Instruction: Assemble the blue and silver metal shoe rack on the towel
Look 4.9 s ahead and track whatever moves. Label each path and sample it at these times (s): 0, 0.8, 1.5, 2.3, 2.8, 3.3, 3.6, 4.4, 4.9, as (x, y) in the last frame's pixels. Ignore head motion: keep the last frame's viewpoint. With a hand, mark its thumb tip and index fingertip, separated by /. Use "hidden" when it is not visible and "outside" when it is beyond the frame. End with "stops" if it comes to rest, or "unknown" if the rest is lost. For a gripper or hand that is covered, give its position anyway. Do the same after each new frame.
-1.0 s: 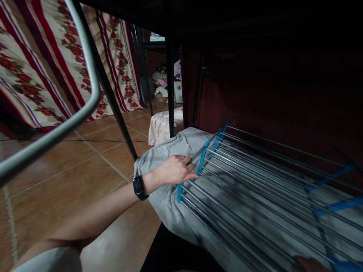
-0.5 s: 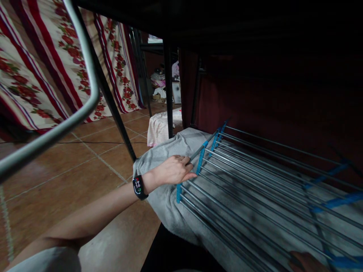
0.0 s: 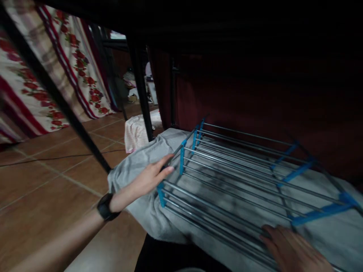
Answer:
blue and silver metal shoe rack: (236, 180) (237, 181) (237, 183) (236, 182) (236, 182) (234, 179) (229, 173) stops
left hand: (173, 167)/(175, 158) (155, 158)/(166, 164) (164, 208)/(168, 201) (167, 206)/(167, 205) (169, 207)/(167, 206) (161, 212)/(160, 206) (191, 233)/(199, 225) (215, 234)/(221, 233) (213, 232)/(219, 232)
right hand: (267, 247)/(262, 238) (254, 268)/(237, 249) (203, 229)/(199, 222) (203, 231)/(199, 224) (204, 231)/(197, 224) (207, 232)/(202, 226) (219, 244)/(210, 229) outside outside

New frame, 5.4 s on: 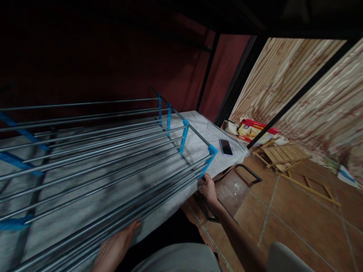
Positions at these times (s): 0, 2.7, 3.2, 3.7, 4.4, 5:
blue and silver metal shoe rack: (116, 159) (125, 167) (125, 167) (130, 167) (131, 166) (126, 165)
left hand: (131, 230)/(140, 219) (93, 269)/(105, 250) outside outside outside outside

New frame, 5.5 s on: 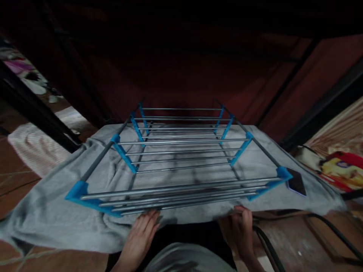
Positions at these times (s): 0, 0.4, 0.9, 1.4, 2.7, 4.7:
left hand: (155, 227)/(159, 216) (174, 209)/(180, 205) (174, 209)/(179, 204) (173, 208)/(179, 204) stops
right hand: (236, 215)/(236, 209) (252, 204)/(252, 193) (253, 203)/(251, 194) (253, 204)/(250, 196) stops

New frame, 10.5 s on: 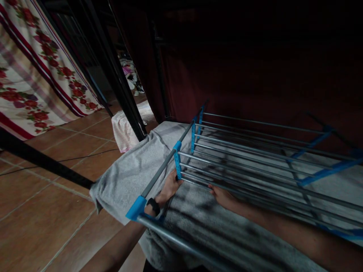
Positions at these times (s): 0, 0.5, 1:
blue and silver metal shoe rack: (244, 178) (244, 176) (236, 172)
left hand: (182, 181)/(183, 177) (185, 182)/(184, 179) (189, 180)/(184, 175)

